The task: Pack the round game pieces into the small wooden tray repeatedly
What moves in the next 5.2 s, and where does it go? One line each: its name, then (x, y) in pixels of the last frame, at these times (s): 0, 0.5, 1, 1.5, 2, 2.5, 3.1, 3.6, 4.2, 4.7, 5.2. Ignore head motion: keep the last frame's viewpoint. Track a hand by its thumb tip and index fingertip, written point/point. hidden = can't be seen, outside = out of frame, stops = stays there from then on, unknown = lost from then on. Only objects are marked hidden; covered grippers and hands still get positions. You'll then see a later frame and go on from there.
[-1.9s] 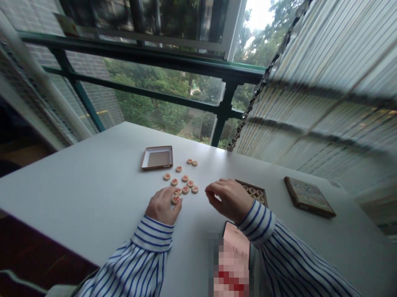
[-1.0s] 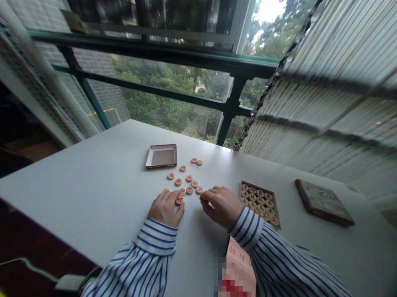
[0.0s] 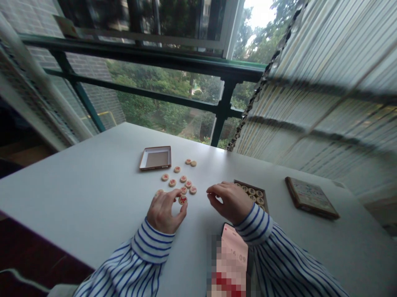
round wooden game piece with red character: (182, 200) (191, 201) (208, 195) (230, 188) (236, 187) (233, 192) stops
left hand: (183, 200)/(182, 191) (191, 203)/(190, 194) (207, 198)/(208, 188) (228, 193)/(229, 182) (235, 192)/(235, 183) (232, 196)/(233, 188) (233, 197)/(234, 190) (233, 197)/(233, 189) (234, 193)/(232, 191) stops
right hand: (211, 196)/(207, 195) (229, 193)/(225, 191) (240, 192)/(236, 189) (244, 190)/(240, 188) (246, 187)/(243, 186) (240, 193)/(236, 192) (238, 193)/(233, 193) stops

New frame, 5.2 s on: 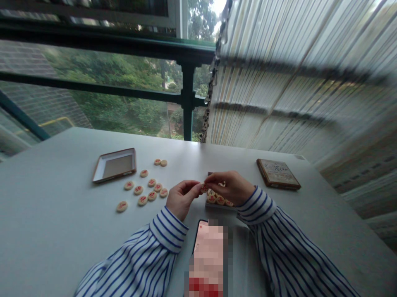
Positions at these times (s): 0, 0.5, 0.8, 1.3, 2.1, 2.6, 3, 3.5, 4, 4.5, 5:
round wooden game piece with red character: (204, 187) (203, 188) (203, 189) (212, 185) (213, 188) stops
right hand: (209, 185)/(204, 185) (204, 191)/(203, 187) (204, 190)/(204, 186) (212, 187)/(212, 184) (213, 190)/(213, 188) (212, 191)/(215, 190) (213, 191)/(215, 190) (215, 192)/(213, 190) (214, 192)/(214, 191) (215, 192)/(214, 191) (217, 188)/(215, 186)

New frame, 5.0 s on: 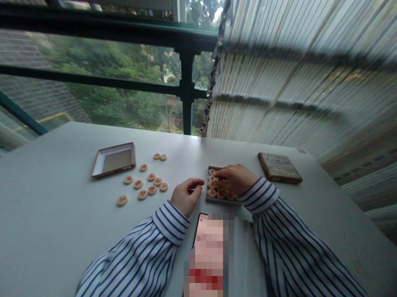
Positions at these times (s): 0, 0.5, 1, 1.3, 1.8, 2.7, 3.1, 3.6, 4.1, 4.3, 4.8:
round wooden game piece with red character: (164, 187) (164, 187) (164, 187) (164, 187) (164, 187) (164, 187) (164, 187) (164, 187) (165, 186) (164, 182) (164, 179)
left hand: (202, 186)/(205, 183) (202, 187)/(204, 183) (198, 185)/(200, 181) (183, 182)/(186, 177) (168, 185)/(168, 176) (168, 192)/(169, 181) (167, 192)/(167, 182) (166, 190)/(167, 182) (166, 188)/(166, 184) (167, 186)/(166, 180) (168, 184)/(167, 177)
right hand: (217, 182)/(216, 180) (219, 172)/(218, 172) (215, 172)/(214, 172) (213, 173)/(212, 175) (201, 179)/(199, 182) (186, 188)/(184, 187) stops

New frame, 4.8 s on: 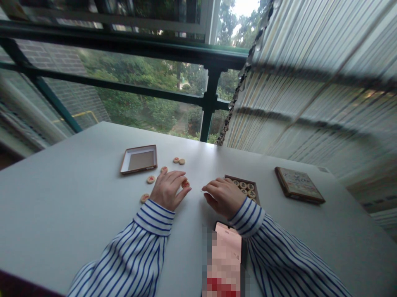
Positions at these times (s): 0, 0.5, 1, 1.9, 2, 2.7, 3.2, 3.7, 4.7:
round wooden game piece with red character: (185, 183) (190, 186) (191, 187) (201, 189) (202, 189) (215, 186) (226, 184) (229, 183) (230, 190)
left hand: (188, 188)/(187, 181) (192, 190)/(191, 183) (194, 190)/(193, 183) (204, 192)/(202, 185) (205, 193)/(203, 185) (219, 191)/(217, 183) (229, 189)/(227, 181) (232, 189)/(230, 181) (232, 194)/(231, 187)
right hand: (206, 195)/(202, 192) (210, 191)/(206, 189) (219, 189)/(215, 186) (230, 189)/(225, 185) (230, 189)/(225, 185) (235, 186)/(229, 182) (240, 182)/(235, 179) (242, 181)/(238, 181) (233, 191)/(231, 191)

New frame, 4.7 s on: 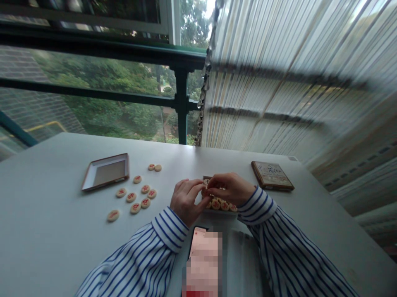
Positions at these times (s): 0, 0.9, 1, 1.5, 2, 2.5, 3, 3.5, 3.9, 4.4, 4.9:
round wooden game piece with red character: (205, 191) (205, 190) (205, 190) (204, 188) (204, 188) (203, 188) (204, 188) (212, 188) (215, 190) (216, 193) (215, 194)
left hand: (208, 195)/(206, 188) (204, 190)/(204, 187) (204, 190)/(205, 188) (203, 189)/(202, 187) (203, 188)/(202, 187) (203, 187)/(201, 187) (203, 188)/(202, 187) (201, 191)/(200, 189) (203, 194)/(202, 190) stops
right hand: (207, 192)/(207, 192) (211, 189)/(206, 191) (211, 189)/(206, 191) (208, 189)/(205, 187) (209, 190)/(204, 188) (206, 193)/(204, 189) (206, 193)/(205, 190) (214, 191)/(212, 188) (216, 191)/(215, 190) (217, 193)/(217, 191) (215, 194)/(217, 193)

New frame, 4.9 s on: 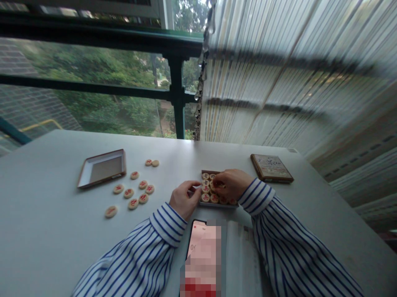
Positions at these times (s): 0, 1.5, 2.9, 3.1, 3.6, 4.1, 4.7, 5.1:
right hand: (214, 188)/(216, 187) (217, 190)/(215, 189) (217, 191)/(215, 190) (216, 191)/(216, 190) (220, 178)/(216, 176) (221, 173)/(217, 172) (218, 174)/(215, 173) (216, 176)/(213, 175)

